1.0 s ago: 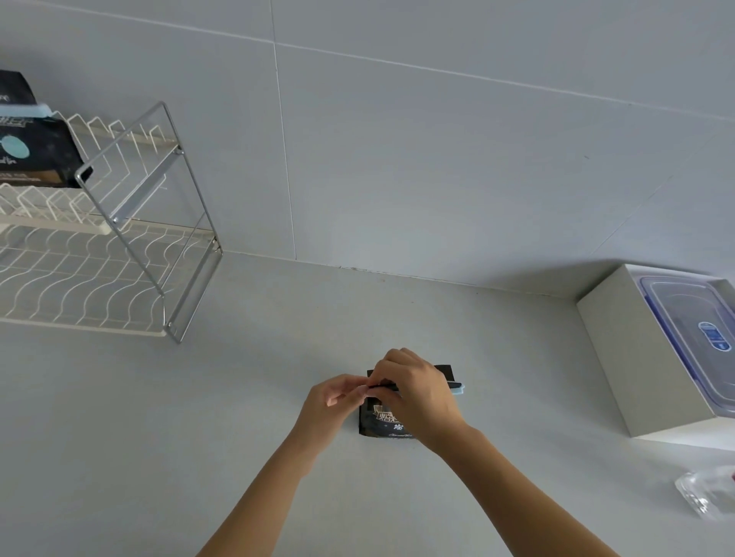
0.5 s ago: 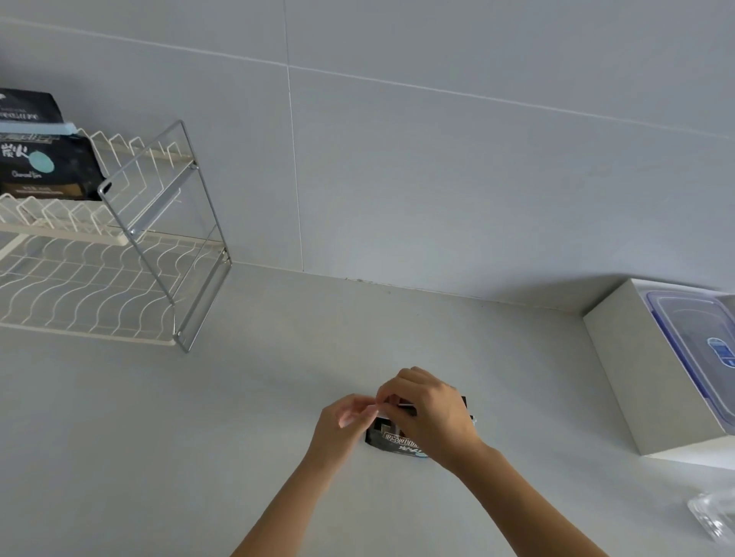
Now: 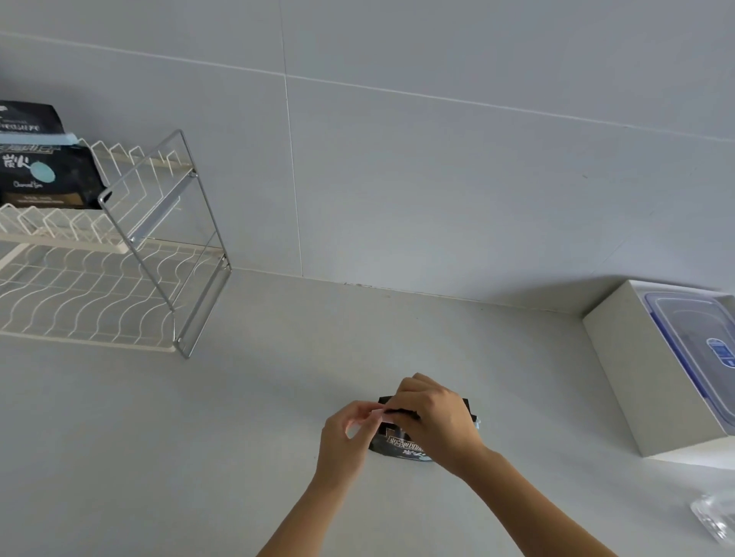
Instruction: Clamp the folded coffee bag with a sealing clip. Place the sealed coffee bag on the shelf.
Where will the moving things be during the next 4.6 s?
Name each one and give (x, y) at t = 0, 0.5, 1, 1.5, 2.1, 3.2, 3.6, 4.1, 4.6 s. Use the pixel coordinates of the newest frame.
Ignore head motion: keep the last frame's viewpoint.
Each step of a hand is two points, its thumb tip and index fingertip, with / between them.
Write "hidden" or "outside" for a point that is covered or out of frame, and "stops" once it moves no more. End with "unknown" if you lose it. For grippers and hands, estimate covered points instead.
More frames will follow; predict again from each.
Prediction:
black coffee bag: (418, 433) (429, 428) (427, 422) (427, 425) (433, 433) (411, 406) (410, 404) (391, 374) (228, 296)
light blue sealing clip: (430, 420) (434, 409) (424, 408) (421, 414) (431, 417) (409, 383) (409, 371) (392, 330) (236, 244)
left hand: (383, 409)/(391, 410) (431, 399)/(440, 391) (462, 401)/(456, 405) (473, 412)/(458, 405) (467, 414)/(459, 411) (399, 383)/(397, 381) (405, 411)/(386, 398) (371, 384)/(362, 359) (187, 312)/(168, 273)
right hand: (380, 409)/(386, 416) (467, 412)/(462, 401) (467, 407)/(465, 401) (469, 404)/(457, 409) (468, 410)/(466, 417) (447, 383)/(433, 383) (422, 402)/(427, 396) (412, 386)/(419, 363) (261, 317)/(266, 287)

